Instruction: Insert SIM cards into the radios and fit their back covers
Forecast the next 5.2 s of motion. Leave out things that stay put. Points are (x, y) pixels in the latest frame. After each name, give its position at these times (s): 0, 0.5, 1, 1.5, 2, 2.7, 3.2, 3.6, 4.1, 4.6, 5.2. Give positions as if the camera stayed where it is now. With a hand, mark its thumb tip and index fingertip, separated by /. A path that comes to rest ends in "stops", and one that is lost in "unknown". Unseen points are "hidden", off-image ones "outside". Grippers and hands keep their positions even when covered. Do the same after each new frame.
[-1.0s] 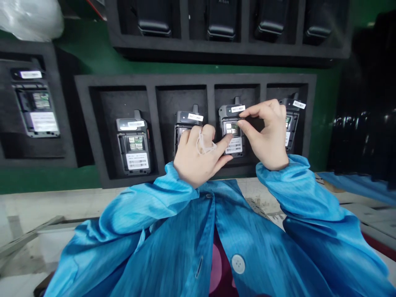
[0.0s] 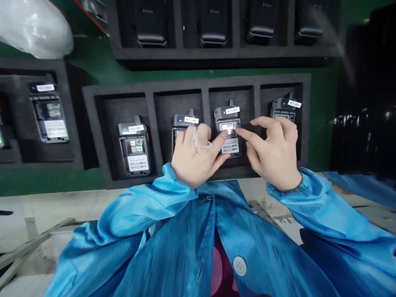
bunch of thin white rectangular gaskets: (201, 142) (203, 135) (199, 142) (175, 145) (161, 162) (134, 194) (152, 176) (111, 162) (147, 134) (153, 137) (155, 138)
thin white rectangular gasket: hidden hidden hidden hidden hidden hidden (161, 181) (171, 155) (182, 137) stops
left hand: (225, 154)/(224, 132) (225, 147)/(223, 126) (221, 154)/(222, 133) (213, 167)/(220, 158) (126, 180)/(146, 213) (71, 220)/(134, 227) (123, 164)/(163, 158) (89, 156)/(132, 146) (166, 161)/(176, 144) (173, 164)/(180, 145) (174, 163)/(177, 145)
right hand: (251, 144)/(237, 130) (248, 139)/(234, 124) (247, 146)/(232, 134) (241, 144)/(225, 129) (241, 139)/(223, 126) (158, 188)/(162, 189) (167, 183)/(169, 182) (180, 157)/(183, 156) (190, 134)/(192, 135) (190, 134)/(193, 135) (200, 158)/(191, 148)

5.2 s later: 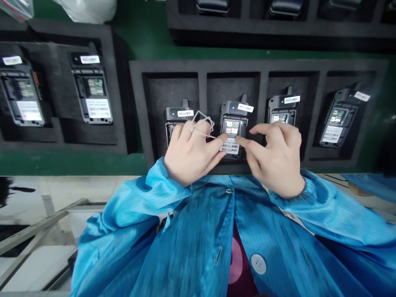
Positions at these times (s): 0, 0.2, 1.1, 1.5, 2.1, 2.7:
bunch of thin white rectangular gaskets: (203, 125) (204, 123) (207, 115) (208, 114) (207, 125) (193, 128)
left hand: (223, 153)/(225, 134) (224, 153)/(226, 132) (227, 147)/(228, 122) (228, 144)/(228, 121) (226, 156)/(227, 132) (218, 160)/(219, 142)
right hand: (248, 150)/(239, 138) (248, 148)/(242, 132) (251, 142)/(244, 122) (252, 144)/(244, 123) (251, 150)/(243, 130) (253, 145)/(242, 123)

